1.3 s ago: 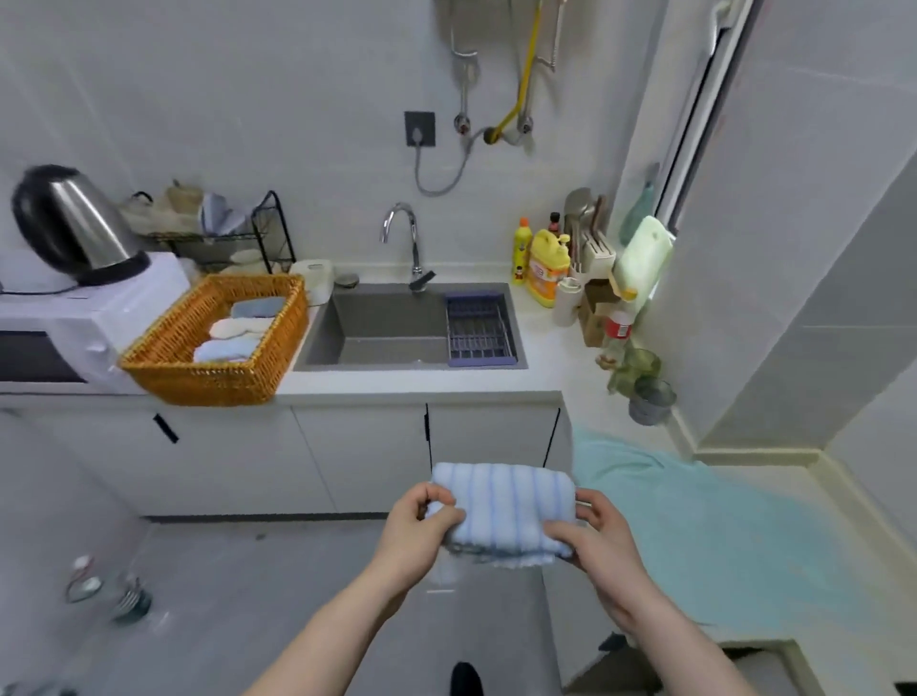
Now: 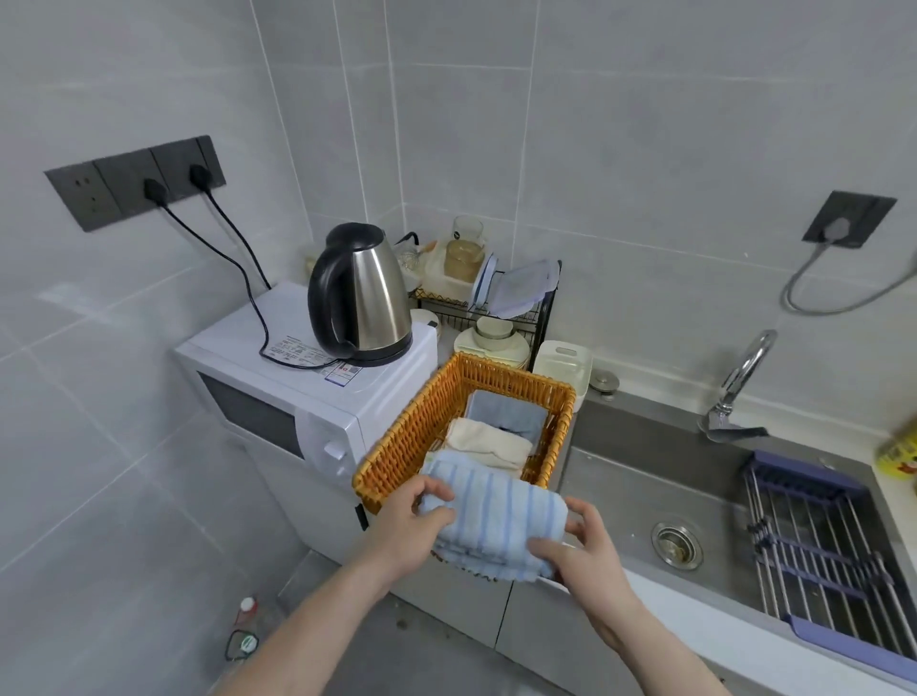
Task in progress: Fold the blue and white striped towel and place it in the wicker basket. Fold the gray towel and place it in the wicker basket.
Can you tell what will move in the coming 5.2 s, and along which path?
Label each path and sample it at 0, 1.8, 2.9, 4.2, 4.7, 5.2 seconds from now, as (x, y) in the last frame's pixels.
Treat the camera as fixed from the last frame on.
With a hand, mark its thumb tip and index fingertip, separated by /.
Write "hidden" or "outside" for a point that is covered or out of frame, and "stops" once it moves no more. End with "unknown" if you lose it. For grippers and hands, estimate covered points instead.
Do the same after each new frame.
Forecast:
blue and white striped towel: (494, 519) (452, 505) hidden hidden hidden hidden
left hand: (450, 510)/(452, 496) (424, 499)/(443, 478) (523, 508)/(550, 516) unknown
right hand: (528, 544)/(549, 507) (479, 523)/(486, 523) (576, 601)/(584, 567) unknown

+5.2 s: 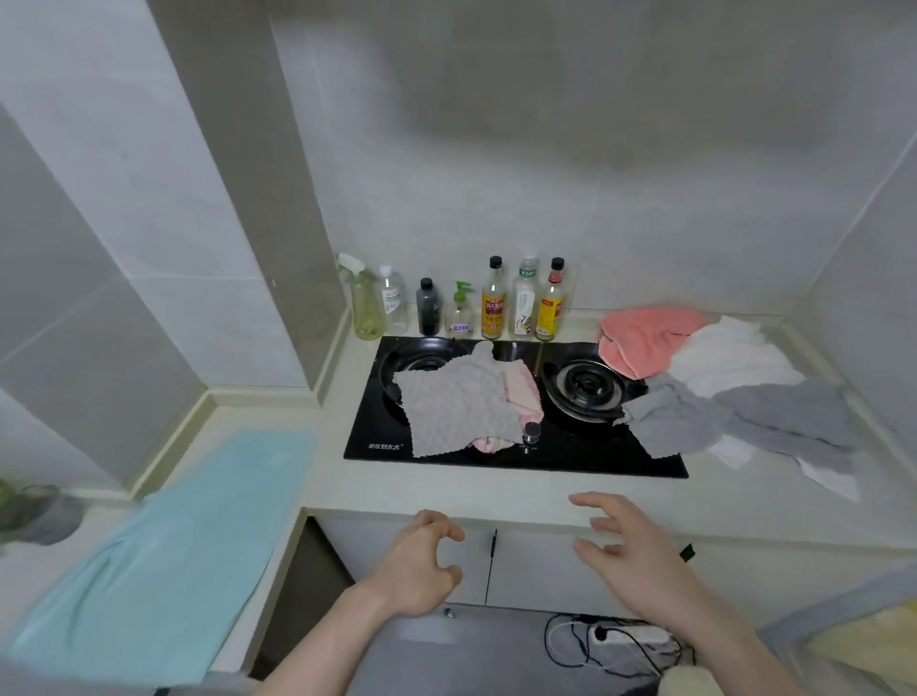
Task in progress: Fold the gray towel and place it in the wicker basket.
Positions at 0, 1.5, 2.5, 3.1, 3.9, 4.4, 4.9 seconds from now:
light gray textured towel: (456, 405) (456, 404) (459, 399) (466, 410) (533, 421) (540, 407) (534, 410)
left hand: (454, 567)/(462, 536) (429, 446)/(435, 447) (414, 409)/(421, 397) (484, 308)/(497, 317) (565, 323)/(571, 329) (574, 310)/(584, 323) (568, 307)/(580, 314)
right hand: (576, 538)/(569, 500) (555, 448)/(547, 427) (538, 452)/(529, 428) (478, 402)/(491, 382) (569, 390)/(562, 384) (565, 385)/(564, 378) (561, 376)/(558, 376)

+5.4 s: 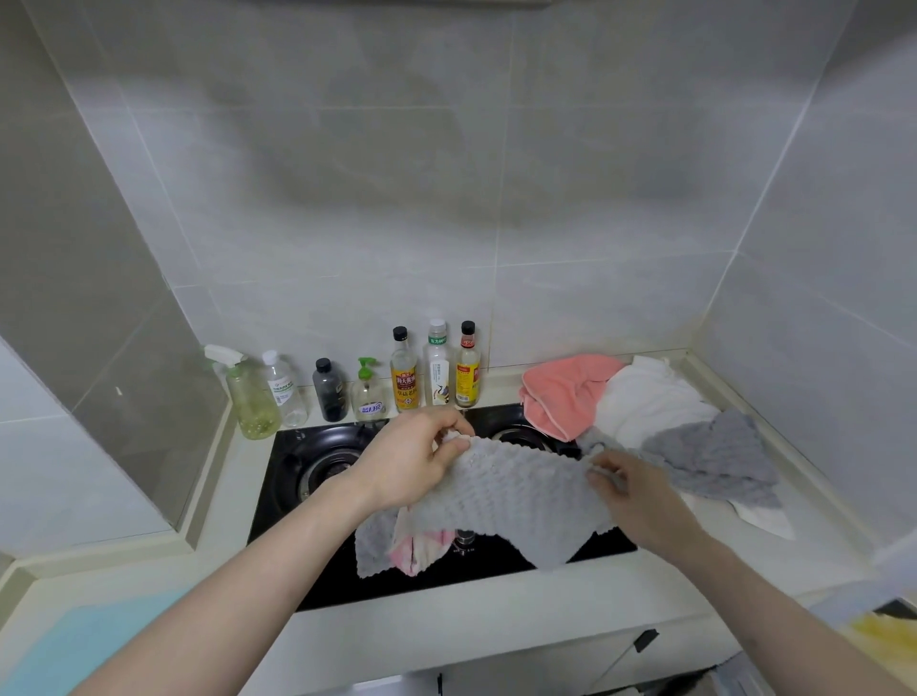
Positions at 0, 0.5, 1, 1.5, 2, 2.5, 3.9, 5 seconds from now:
light gray textured towel: (512, 498) (564, 535) (579, 539) (584, 541) (583, 546) (590, 555) (559, 552) (563, 559)
left hand: (469, 436)/(473, 437) (496, 469)/(492, 476) (500, 480)/(507, 485) (522, 522)/(526, 523) (519, 568)/(524, 571) (556, 585)/(556, 565) (527, 584)/(515, 557) (543, 527)/(516, 516)
right hand: (592, 475)/(590, 483) (656, 497)/(650, 506) (640, 485)/(638, 488) (644, 520)/(641, 515) (655, 587)/(645, 584) (642, 547)/(657, 535) (557, 542)/(545, 523) (575, 526)/(576, 512)

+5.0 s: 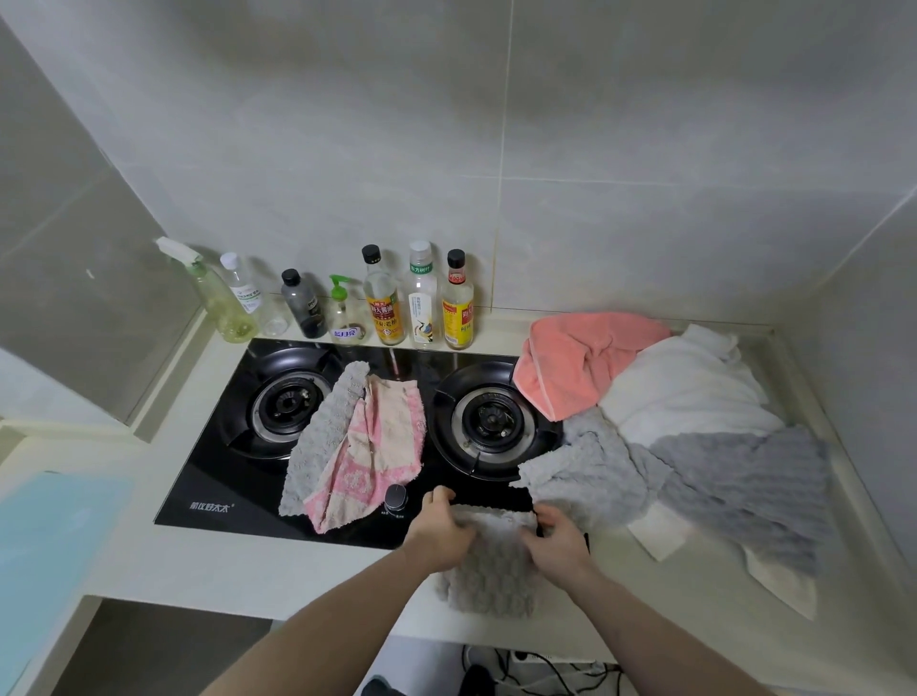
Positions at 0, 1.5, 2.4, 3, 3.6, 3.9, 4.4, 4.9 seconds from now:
light gray textured towel: (490, 561) (493, 543) (481, 551) (189, 683) outside outside hidden hidden
left hand: (474, 522)/(454, 497) (445, 560)/(462, 550) (448, 555)/(431, 555) outside unknown
right hand: (517, 529)/(531, 508) (534, 572)/(512, 563) (508, 564)/(519, 533) outside/(198, 673) outside unknown

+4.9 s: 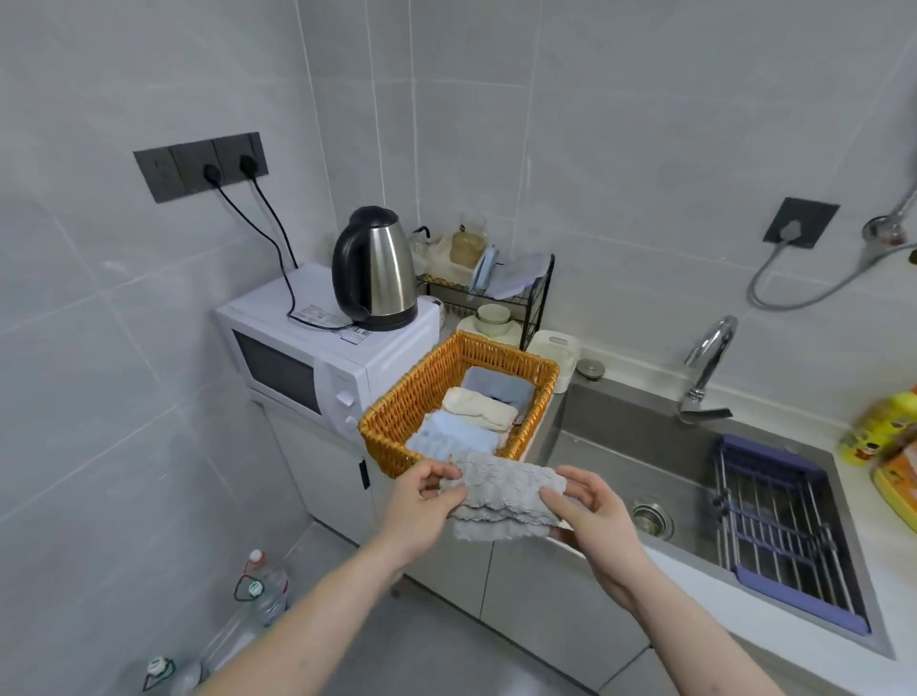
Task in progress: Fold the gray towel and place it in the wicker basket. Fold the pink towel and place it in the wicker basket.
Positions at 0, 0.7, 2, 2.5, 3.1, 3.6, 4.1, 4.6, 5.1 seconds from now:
light gray textured towel: (502, 497) (494, 385) (501, 372) (498, 372) (498, 372) hidden hidden hidden hidden
left hand: (466, 489)/(460, 479) (462, 368)/(467, 360) (477, 359)/(494, 345) (470, 368)/(494, 356) (608, 557)/(666, 565) unknown
right hand: (542, 491)/(552, 474) (518, 369)/(529, 361) (523, 367)/(519, 357) (511, 402)/(520, 384) outside/(716, 675) unknown

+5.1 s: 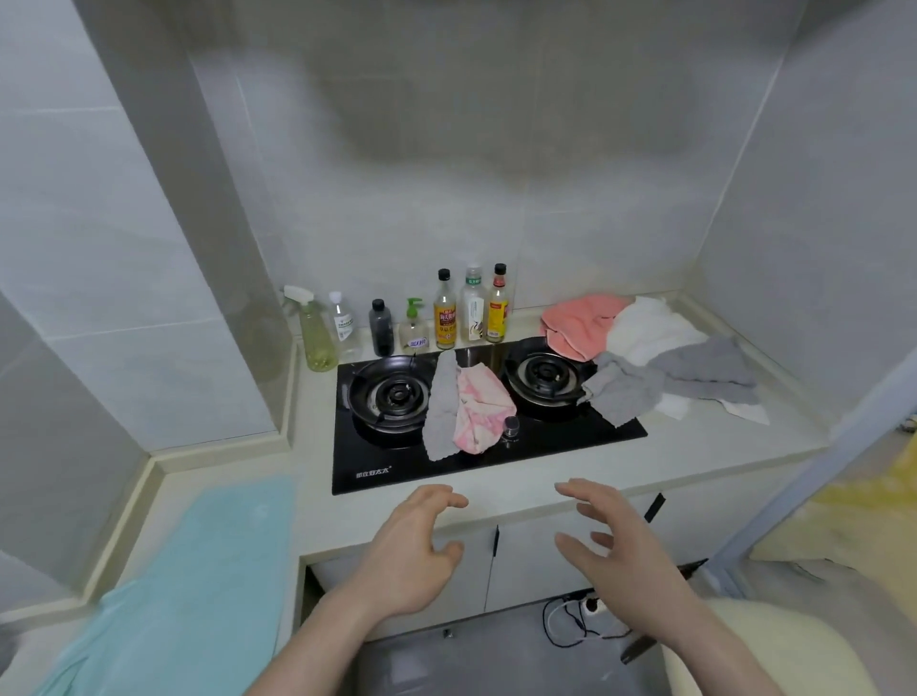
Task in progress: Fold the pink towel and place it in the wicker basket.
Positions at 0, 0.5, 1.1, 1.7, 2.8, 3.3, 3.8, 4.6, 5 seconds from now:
gray scalloped towel: (622, 389) (622, 389) (622, 389) (622, 385) (648, 404) (675, 409) (642, 422) (619, 433) (597, 425)
left hand: (457, 540)/(469, 498) (520, 469)/(520, 443) (546, 418)/(548, 402) (586, 411)/(580, 397) (599, 369)/(604, 372) (637, 394)/(636, 386) (618, 408)/(610, 408) (564, 389)/(557, 396) (548, 379)/(552, 381)
right hand: (559, 540)/(556, 492) (623, 440)/(614, 409) (629, 438)/(624, 421) (622, 427)/(613, 420) (676, 344)/(674, 317) (668, 354)/(661, 329) (677, 339)/(682, 344) (675, 366)/(676, 368) (653, 367)/(655, 369)

